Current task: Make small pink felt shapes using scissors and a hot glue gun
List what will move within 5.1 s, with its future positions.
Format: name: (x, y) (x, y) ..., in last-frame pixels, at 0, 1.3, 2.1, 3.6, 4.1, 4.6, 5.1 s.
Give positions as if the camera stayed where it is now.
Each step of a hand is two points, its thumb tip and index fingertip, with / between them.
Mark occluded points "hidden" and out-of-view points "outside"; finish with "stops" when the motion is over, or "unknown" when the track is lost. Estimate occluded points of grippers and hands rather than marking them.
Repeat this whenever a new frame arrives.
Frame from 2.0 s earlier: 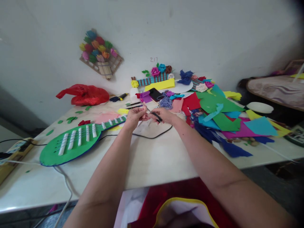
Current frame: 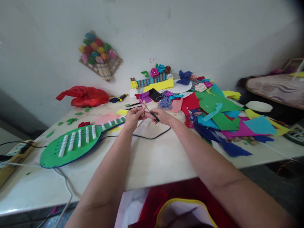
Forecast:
black-handled scissors: (151, 113) (154, 115) (152, 117) (165, 105) (171, 108) (171, 110) (169, 106)
small pink felt roll: (144, 108) (142, 113) (142, 114) (142, 113) (143, 113) (143, 113) hidden
left hand: (146, 109)/(145, 110) (141, 114)/(140, 115) (140, 115)/(140, 116) (141, 113)/(141, 114) (137, 110)/(136, 112) (142, 115)/(140, 113) (145, 106)/(146, 109)
right hand: (146, 116)/(151, 118) (150, 119)/(154, 123) (150, 122)/(156, 124) (160, 106)/(163, 106) (169, 109)/(175, 108) (169, 110)/(175, 109) (166, 107)/(170, 106)

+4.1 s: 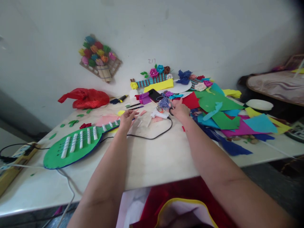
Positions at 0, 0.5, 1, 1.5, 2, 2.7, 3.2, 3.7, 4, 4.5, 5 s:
black-handled scissors: (171, 108) (171, 110) (170, 106) (156, 107) (144, 112) (142, 120) (152, 121) (156, 122) (160, 124) (147, 118) (144, 117)
left hand: (137, 111)/(136, 112) (142, 115)/(141, 114) (145, 107)/(145, 109) (156, 107)/(157, 111) (149, 108)/(149, 113) (149, 111)/(149, 116) (156, 117)/(155, 121) (158, 119)/(156, 122) (159, 120)/(158, 123) (145, 113)/(147, 113) (144, 112)/(145, 113)
right hand: (169, 110)/(175, 108) (169, 110)/(174, 109) (166, 107)/(170, 106) (156, 111)/(156, 109) (149, 116)/(149, 113) (150, 111)/(150, 110) (153, 109)/(152, 107) (158, 107)/(157, 109) (169, 101)/(166, 103) (177, 104)/(176, 104) (165, 105)/(162, 103)

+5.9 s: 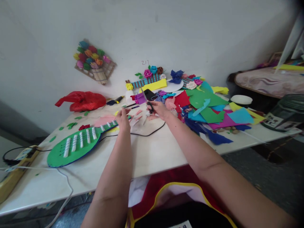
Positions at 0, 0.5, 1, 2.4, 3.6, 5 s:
black-handled scissors: (148, 103) (165, 105) (167, 112) stops
flat pink felt piece: (152, 118) (152, 118) (152, 118) (152, 115) (146, 117) (145, 118)
short white tube: (138, 119) (138, 119) (138, 119) (137, 117) (143, 113) (142, 113)
left hand: (123, 107)/(128, 108) (127, 114)/(126, 115) (127, 115)/(126, 116) (138, 112)/(136, 114) (144, 116)/(142, 116) (143, 114)/(142, 117)
right hand: (148, 107)/(146, 105) (164, 106)/(167, 104) unknown

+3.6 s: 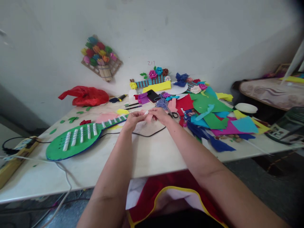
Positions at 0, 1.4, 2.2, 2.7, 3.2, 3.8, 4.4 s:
flat pink felt piece: (149, 117) (147, 118) (148, 119) (148, 119) (145, 118) (140, 110) (142, 119)
left hand: (147, 116)/(145, 116) (146, 114)/(144, 117) (146, 114)/(146, 117) (146, 115)/(147, 116) (141, 113)/(142, 114) (135, 107)/(135, 111) (142, 112)/(142, 114)
right hand: (148, 112)/(149, 114) (147, 112)/(147, 113) (149, 115)/(145, 113) (148, 115)/(145, 114) (148, 113)/(146, 113) (142, 114)/(143, 115) (150, 118)/(149, 118)

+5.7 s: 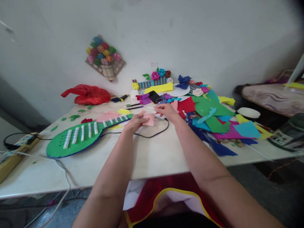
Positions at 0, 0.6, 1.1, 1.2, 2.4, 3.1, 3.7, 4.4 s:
short white tube: (157, 108) (147, 112) (147, 112) stops
left hand: (150, 119)/(149, 117) (148, 115)/(149, 114) stops
right hand: (154, 110)/(153, 110) (150, 113)/(147, 111) (150, 110)/(150, 109) (150, 110)/(150, 110) (148, 112)/(152, 113) (148, 112)/(151, 113) (148, 112)/(150, 113) (152, 107)/(152, 113)

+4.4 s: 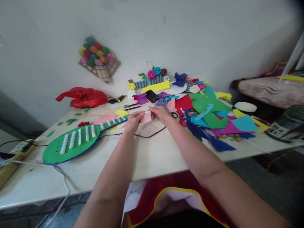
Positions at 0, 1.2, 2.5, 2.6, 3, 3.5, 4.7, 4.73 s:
right hand: (148, 107)/(150, 113) (145, 111)/(146, 112) (147, 116)/(149, 116) (146, 116)/(149, 116) (147, 115)/(148, 115) (147, 115)/(147, 114) (149, 112)/(148, 114) (149, 112)/(148, 115)

